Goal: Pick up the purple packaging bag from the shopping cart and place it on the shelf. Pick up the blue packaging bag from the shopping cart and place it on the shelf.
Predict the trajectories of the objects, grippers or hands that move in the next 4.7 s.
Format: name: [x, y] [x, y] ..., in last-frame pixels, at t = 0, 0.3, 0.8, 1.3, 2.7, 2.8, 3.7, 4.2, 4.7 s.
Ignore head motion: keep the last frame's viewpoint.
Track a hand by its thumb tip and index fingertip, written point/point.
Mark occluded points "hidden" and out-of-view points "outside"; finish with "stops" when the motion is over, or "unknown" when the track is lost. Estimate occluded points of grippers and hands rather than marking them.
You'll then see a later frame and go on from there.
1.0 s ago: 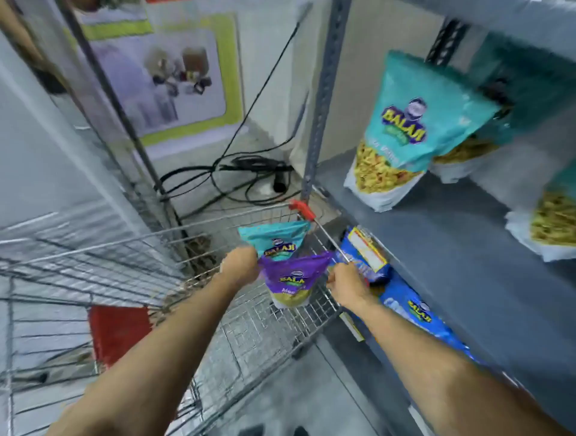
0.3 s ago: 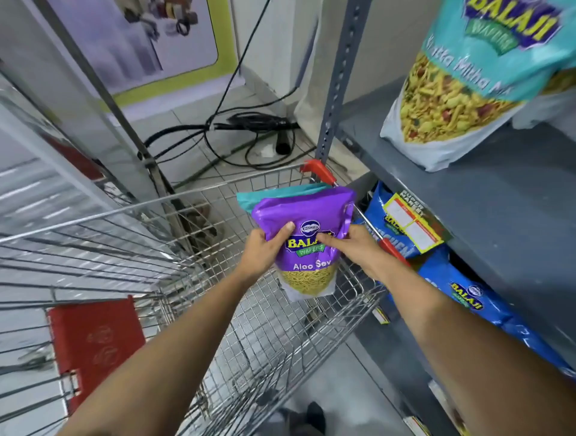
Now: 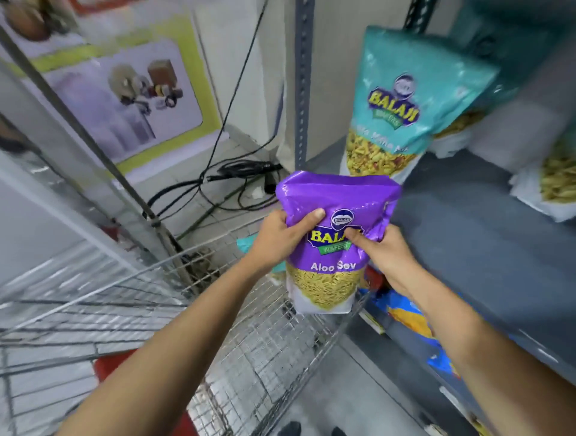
purple Balaji Aloo Sev bag: [331, 241] [518, 225] outside outside hidden hidden outside stops
teal Balaji Khatta Mitha bag: [252, 245] [252, 245] [252, 245] [252, 245] [276, 252] [279, 257] outside [554, 196] [548, 195]
left hand: [323, 214]/[320, 228] [543, 183]/[535, 189] outside outside [262, 250]/[256, 251] [264, 252]/[259, 252] outside/[527, 135] [510, 159]/[493, 153] [397, 195]/[355, 145]
right hand: [344, 233]/[345, 221] [546, 222]/[560, 207] outside outside [280, 249]/[288, 242] [285, 249]/[289, 246] outside [566, 213]/outside [482, 253]/[528, 230]

